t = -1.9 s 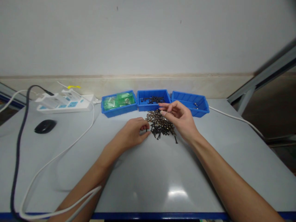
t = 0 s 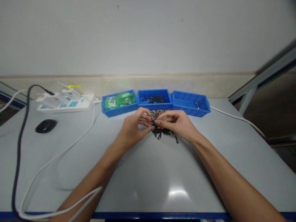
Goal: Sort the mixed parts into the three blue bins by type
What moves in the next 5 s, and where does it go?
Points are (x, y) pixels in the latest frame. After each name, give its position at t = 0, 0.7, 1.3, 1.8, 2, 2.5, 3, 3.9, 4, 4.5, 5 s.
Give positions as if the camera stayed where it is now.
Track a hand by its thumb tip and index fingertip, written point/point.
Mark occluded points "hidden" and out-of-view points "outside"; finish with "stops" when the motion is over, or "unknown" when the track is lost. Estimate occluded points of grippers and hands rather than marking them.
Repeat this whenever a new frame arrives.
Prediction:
black screw: hidden hidden (150, 122) (154, 123) (159, 119) hidden hidden hidden hidden hidden hidden
black screw: hidden hidden hidden hidden hidden hidden (149, 130) (146, 128) (146, 128) (152, 118) hidden
left hand: (153, 127)/(151, 117) (149, 126)/(150, 128) (148, 123)/(152, 119) (151, 123)/(152, 118) (150, 126)/(153, 122) (148, 125)/(149, 126) (149, 122)/(152, 122) (144, 131)/(149, 131) (143, 129)/(150, 128) (152, 118)/(151, 117) (146, 114)/(148, 105)
right hand: (155, 122)/(156, 122) (160, 114)/(158, 105) (158, 116)/(157, 110) (155, 125)/(156, 123) (159, 118)/(158, 116) (166, 112)/(165, 96) (159, 116)/(157, 112) (166, 108)/(166, 101) (167, 107)/(167, 100) (155, 120)/(154, 115) (156, 100)/(153, 93)

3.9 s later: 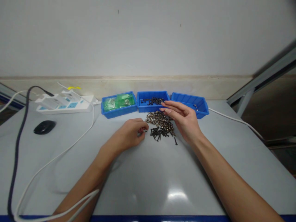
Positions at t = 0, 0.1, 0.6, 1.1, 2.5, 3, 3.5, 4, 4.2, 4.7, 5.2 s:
black screw: (145, 130) (145, 130) (151, 119) hidden hidden hidden hidden hidden hidden hidden hidden
small silver screw: hidden hidden hidden hidden hidden hidden (150, 117) (157, 122) (158, 121) hidden hidden
small silver screw: hidden hidden hidden hidden hidden hidden hidden hidden hidden (149, 120) (155, 120)
left hand: (143, 132)/(148, 132) (142, 131)/(149, 129) (151, 120)/(150, 119) (146, 115)/(147, 107) (147, 123)/(152, 121) (147, 122)/(148, 123) (151, 119)/(149, 117) (157, 123)/(152, 120) (155, 123)/(154, 117) (146, 122)/(149, 122) (155, 120)/(150, 119)
right hand: (165, 110)/(165, 103) (166, 109)/(166, 102) (154, 122)/(153, 116) (155, 101)/(153, 95) (165, 114)/(161, 113) (168, 112)/(165, 111) (161, 117)/(160, 112) (158, 125)/(156, 120) (160, 121)/(158, 118) (178, 106)/(177, 101) (157, 121)/(155, 117)

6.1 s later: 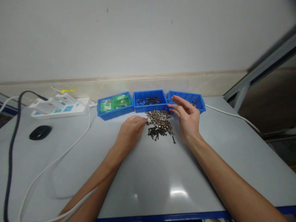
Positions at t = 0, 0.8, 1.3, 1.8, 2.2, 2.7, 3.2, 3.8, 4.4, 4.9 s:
small silver screw: hidden hidden hidden hidden (144, 123) (146, 122) (150, 121) (152, 122) hidden hidden
left hand: (145, 124)/(149, 123) (143, 123)/(146, 122) (146, 121)/(147, 119) (147, 126)/(152, 124) (144, 125)/(148, 123) (144, 124)/(147, 123) (148, 123)/(146, 120) (150, 123)/(147, 119) (147, 122)/(148, 118) (153, 123)/(148, 118)
right hand: (172, 105)/(173, 97) (166, 107)/(165, 104) (159, 113)/(158, 110) (158, 114)/(156, 111) (159, 114)/(157, 111) (158, 114)/(156, 112) (152, 122)/(150, 117) (153, 123)/(153, 120) (160, 112)/(161, 107) (153, 126)/(150, 121)

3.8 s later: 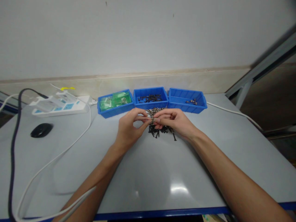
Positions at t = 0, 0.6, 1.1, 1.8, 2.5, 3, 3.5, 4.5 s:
black screw: hidden hidden hidden hidden hidden hidden (149, 126) (151, 118)
left hand: (150, 121)/(147, 117) (147, 119)/(149, 116) (153, 120)/(149, 116) (142, 120)/(147, 117) (153, 117)/(147, 113) (150, 128)/(152, 125) (147, 126)/(149, 127) (149, 123)/(150, 121)
right hand: (154, 120)/(154, 117) (161, 109)/(162, 104) (154, 123)/(151, 119) (173, 104)/(172, 94) (153, 122)/(150, 117) (179, 99)/(178, 95) (172, 101)/(171, 98) (155, 117)/(153, 110)

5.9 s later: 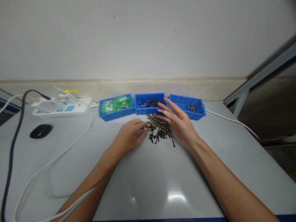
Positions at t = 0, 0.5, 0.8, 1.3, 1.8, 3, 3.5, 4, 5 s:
black screw: hidden (148, 125) (152, 121) (159, 117) hidden hidden hidden hidden hidden
left hand: (147, 131)/(148, 130) (146, 126)/(147, 126) (147, 124)/(148, 123) (150, 131)/(153, 128) (148, 129)/(150, 131) (149, 125)/(149, 123) (150, 128)/(148, 122) (150, 136)/(153, 137) (147, 138)/(154, 138)
right hand: (164, 112)/(162, 99) (163, 111)/(158, 108) (155, 120)/(152, 122) (160, 116)/(158, 116) (162, 118)/(162, 98) (157, 122)/(154, 120) (156, 121)/(154, 120) (161, 118)/(160, 103) (163, 116)/(161, 107)

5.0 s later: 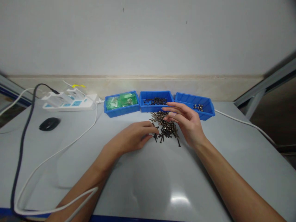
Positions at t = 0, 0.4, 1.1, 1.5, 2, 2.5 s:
left hand: (152, 135)/(159, 136) (152, 135)/(156, 138) (153, 129)/(157, 128) (158, 125)/(155, 126) (157, 122)/(155, 127) (154, 138)/(157, 137)
right hand: (169, 114)/(168, 104) (171, 113)/(170, 104) (172, 112)/(169, 105) (167, 115)/(165, 110) (161, 125)/(159, 121) (162, 120)/(166, 94)

